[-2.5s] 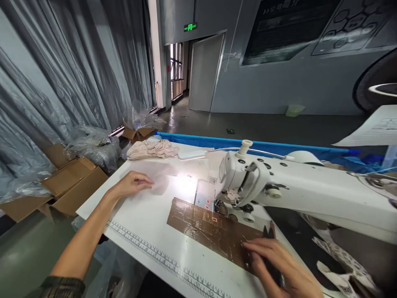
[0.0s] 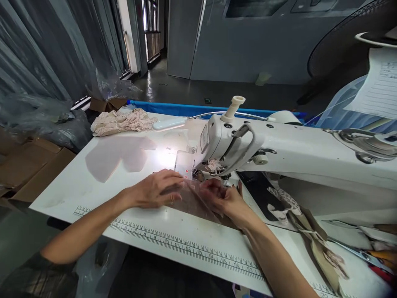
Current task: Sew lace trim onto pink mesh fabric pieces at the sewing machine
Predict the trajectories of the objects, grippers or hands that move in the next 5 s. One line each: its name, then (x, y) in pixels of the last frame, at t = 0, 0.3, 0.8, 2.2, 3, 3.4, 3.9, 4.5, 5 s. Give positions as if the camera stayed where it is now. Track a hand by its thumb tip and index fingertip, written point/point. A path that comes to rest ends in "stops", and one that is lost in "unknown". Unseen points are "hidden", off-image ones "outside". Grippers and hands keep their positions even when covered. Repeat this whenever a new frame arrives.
sheer pink mesh fabric piece: (189, 197) (174, 193) (176, 187) (178, 190) (184, 189) stops
left hand: (182, 198)/(186, 184) (174, 189)/(172, 172) (173, 183)/(169, 165) (174, 183)/(170, 168) (191, 193)/(190, 190) (188, 183)/(192, 176) (188, 184)/(190, 175) stops
right hand: (198, 188)/(201, 188) (182, 184)/(178, 177) (196, 196)/(186, 186) (202, 201)/(188, 194) (201, 209)/(187, 203) (200, 198)/(190, 190) stops

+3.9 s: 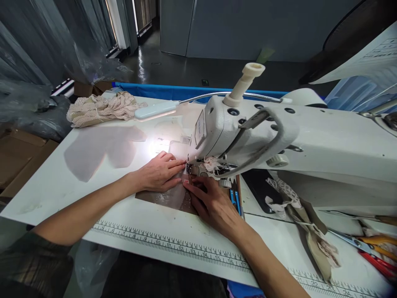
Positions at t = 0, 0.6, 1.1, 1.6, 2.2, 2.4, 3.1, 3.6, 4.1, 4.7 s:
sheer pink mesh fabric piece: (176, 182) (176, 181) (177, 181) (179, 179) (178, 171) (177, 168) (180, 184) (182, 186) (182, 186) (181, 179)
left hand: (181, 179)/(184, 168) (184, 181)/(184, 168) (184, 181)/(183, 168) (183, 182)/(183, 178) (182, 177)/(184, 169) (178, 179)/(177, 179) (179, 196)/(175, 195) (182, 196)/(181, 195) (175, 203)/(176, 200) (176, 201)/(178, 191)
right hand: (194, 194)/(184, 184) (193, 193)/(184, 184) (193, 193)/(184, 183) (193, 191)/(185, 180) (204, 183)/(194, 176) (213, 178)/(205, 174) (198, 188)/(186, 180) (198, 187)/(185, 176) (196, 191)/(184, 182) (194, 186)/(185, 175)

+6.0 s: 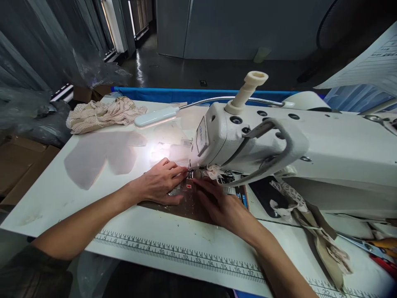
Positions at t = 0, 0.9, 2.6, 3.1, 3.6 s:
sheer pink mesh fabric piece: (177, 164) (172, 157) (163, 145) (165, 145) (173, 134)
left hand: (182, 196)/(183, 178) (183, 189)/(192, 163) (154, 142)/(163, 138) (155, 133)/(159, 130) (163, 140)/(176, 131)
right hand: (201, 192)/(192, 180) (207, 182)/(203, 181) unknown

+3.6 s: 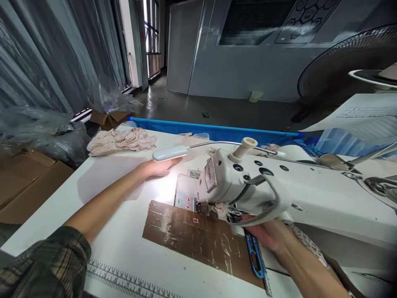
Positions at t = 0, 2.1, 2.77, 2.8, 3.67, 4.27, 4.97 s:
sheer pink mesh fabric piece: hidden (167, 225) (193, 261) (195, 257) (195, 240) (199, 256) (206, 248)
left hand: (170, 168)/(182, 161) (166, 230)/(169, 233) (189, 245)/(183, 238) (189, 237)/(181, 230) (180, 201)/(170, 202) (181, 247)/(176, 233) outside/(213, 268)
right hand: (242, 187)/(233, 188) (197, 245)/(183, 243) (217, 274)/(199, 250) (217, 263)/(201, 239) (213, 214)/(214, 220) (218, 239)/(223, 251) (219, 231)/(217, 229)

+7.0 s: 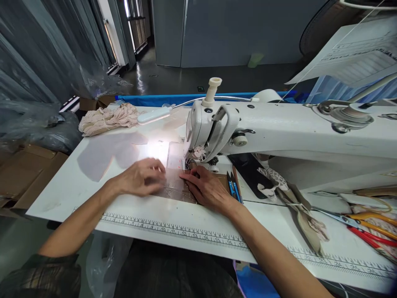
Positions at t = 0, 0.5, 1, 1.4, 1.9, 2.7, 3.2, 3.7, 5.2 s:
sheer pink mesh fabric piece: (170, 180) (170, 187) (172, 189) (172, 189) (172, 189) (176, 182) (177, 175) (177, 176) (179, 171)
left hand: (162, 186)/(164, 181) (164, 213)/(163, 215) (164, 219)/(164, 216) (161, 210)/(164, 212) (164, 215)/(166, 217) (178, 182)/(179, 179) (182, 175)/(184, 164) (182, 175)/(180, 167) (181, 185)/(183, 177)
right hand: (189, 181)/(180, 175) (193, 183)/(181, 178) (192, 187)/(179, 182) (193, 188)/(180, 182) (194, 188)/(181, 182) (194, 197)/(179, 191) (194, 186)/(183, 178) stops

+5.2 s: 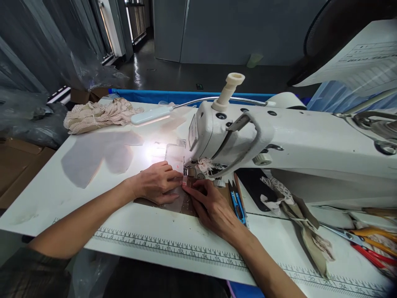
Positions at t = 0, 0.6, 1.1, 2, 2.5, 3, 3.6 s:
sheer pink mesh fabric piece: (177, 178) (178, 182) (178, 182) (173, 168) stops
left hand: (178, 194)/(180, 185) (176, 189)/(177, 191) (174, 197)/(177, 195) (180, 183)/(180, 184) (180, 180)/(182, 184) (182, 183)/(181, 186) (181, 190)/(179, 188)
right hand: (193, 196)/(182, 186) (193, 192)/(182, 181) (192, 194)/(182, 181) (202, 183)/(196, 184) (197, 187)/(184, 179) (197, 188)/(184, 180) (195, 192)/(183, 184)

